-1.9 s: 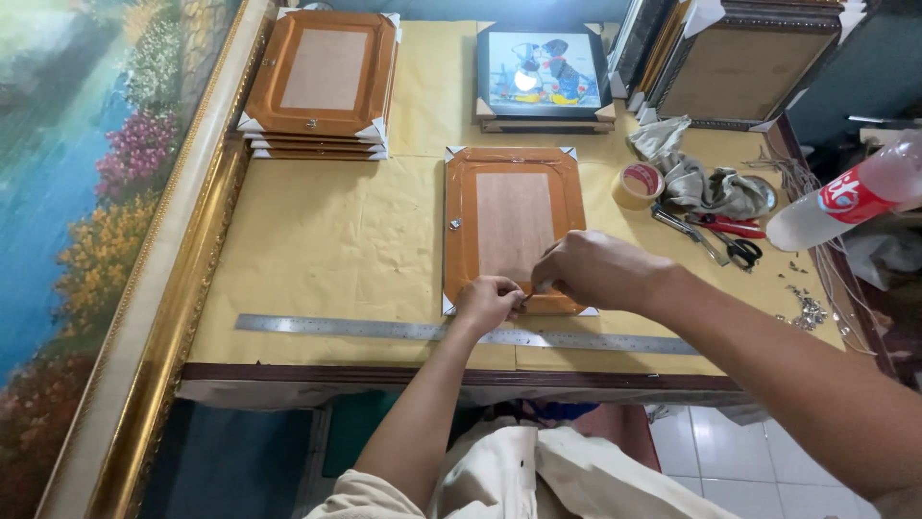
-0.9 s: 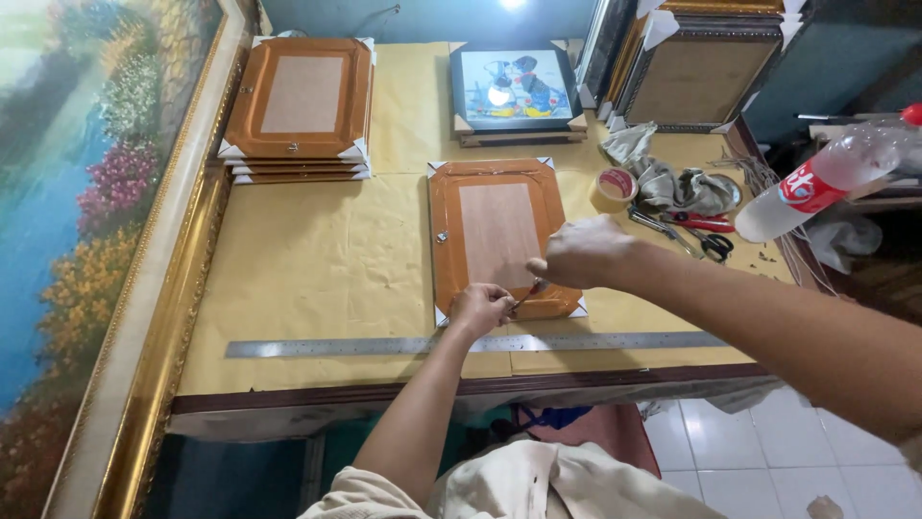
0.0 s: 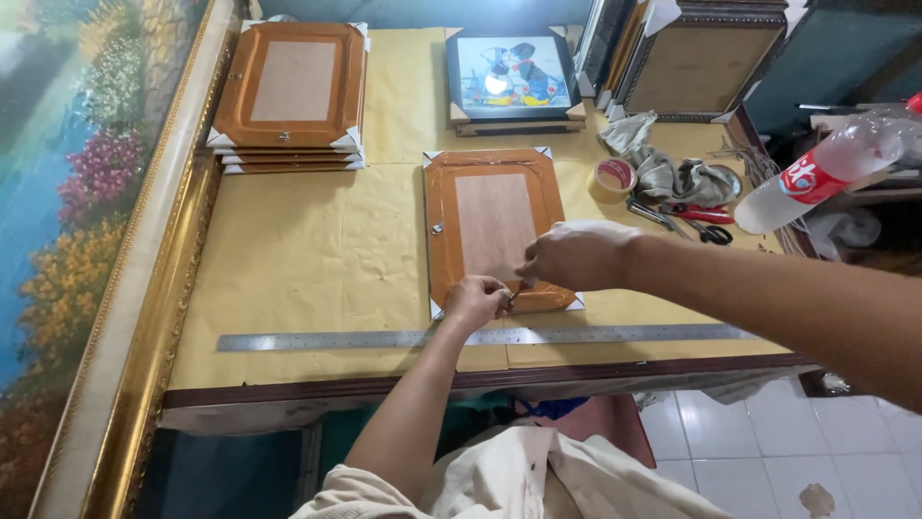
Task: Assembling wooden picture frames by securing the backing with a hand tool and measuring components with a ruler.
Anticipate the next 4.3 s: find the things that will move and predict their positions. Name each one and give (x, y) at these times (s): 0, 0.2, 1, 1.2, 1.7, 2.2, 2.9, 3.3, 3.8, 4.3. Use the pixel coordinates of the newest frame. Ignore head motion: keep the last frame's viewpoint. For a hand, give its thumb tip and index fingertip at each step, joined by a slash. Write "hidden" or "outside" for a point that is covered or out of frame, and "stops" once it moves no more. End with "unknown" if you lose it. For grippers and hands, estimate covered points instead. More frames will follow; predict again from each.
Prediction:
left hand: (505, 295)/(510, 293) (504, 294)/(508, 291) (503, 295)/(507, 292) (503, 294)/(508, 292) (504, 296)/(508, 292) (512, 319)/(505, 309) (502, 311)/(510, 304) (502, 310)/(513, 306) (502, 306)/(515, 301) (503, 299)/(521, 295)
right hand: (544, 267)/(533, 282) (570, 262)/(563, 265) (555, 264)/(536, 279) (531, 269)/(556, 281) (543, 271)/(537, 286) (544, 269)/(517, 281) (544, 275)/(528, 286) (554, 263)/(548, 261) (524, 267)/(552, 267) (535, 266)/(536, 266)

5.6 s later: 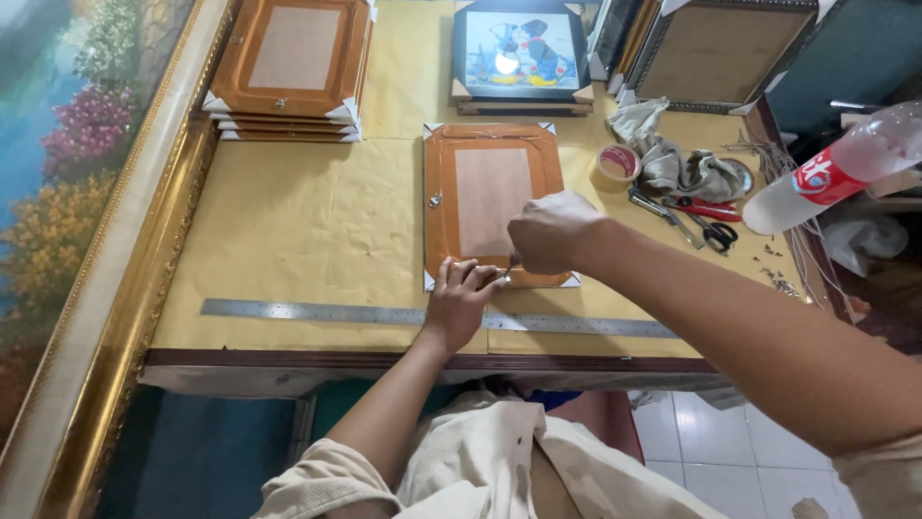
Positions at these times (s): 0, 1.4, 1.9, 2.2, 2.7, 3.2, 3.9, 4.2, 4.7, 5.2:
small screwdriver: (513, 261) (496, 257) (499, 259) (512, 251) (504, 255) (485, 254) (480, 257) (493, 253) (499, 252) (489, 254)
brown-backed picture frame with white corners: (496, 203) (481, 199) stops
right hand: (530, 252)/(526, 254) (500, 248)/(506, 246) (500, 255)/(514, 264) (536, 259)/(508, 244) (503, 249)/(505, 255) (493, 259)/(504, 269) (487, 258)/(491, 268) (493, 246)/(513, 224) (510, 241)/(511, 252) (506, 250)/(507, 255)

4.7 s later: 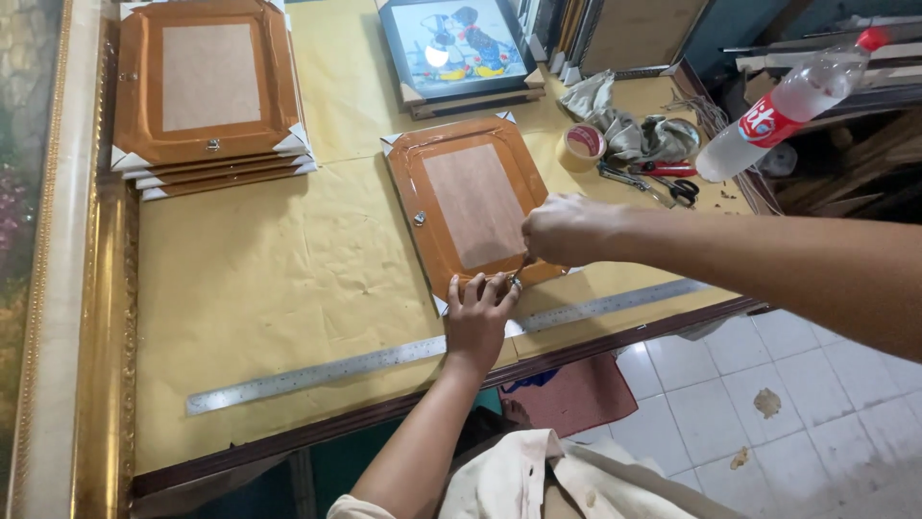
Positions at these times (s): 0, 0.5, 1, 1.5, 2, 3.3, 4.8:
right hand: (538, 247)/(538, 258) (553, 261)/(551, 266) (564, 236)/(537, 247) (534, 257)/(534, 228) (531, 244)/(545, 258) (534, 257)/(541, 268) (572, 248)/(559, 267)

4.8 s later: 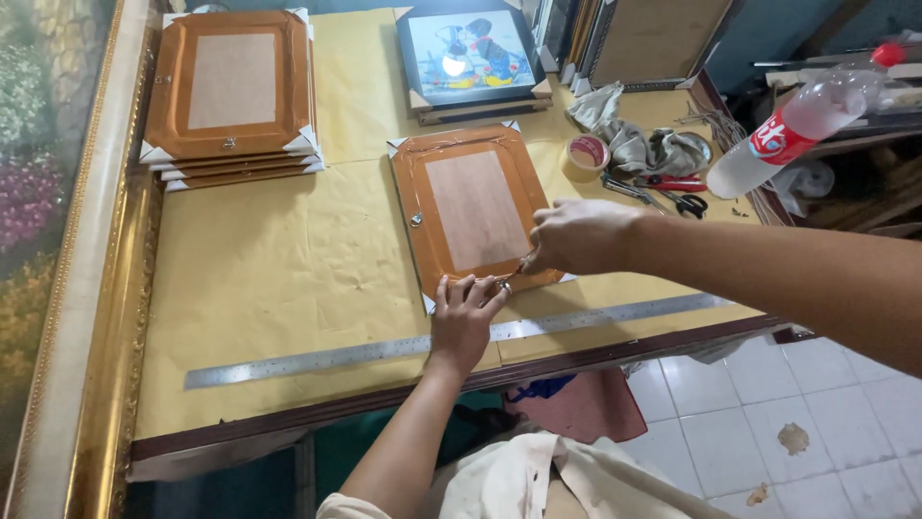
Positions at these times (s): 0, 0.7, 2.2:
right hand: (548, 255)/(536, 273) (534, 260)/(538, 273) (517, 254)/(513, 258)

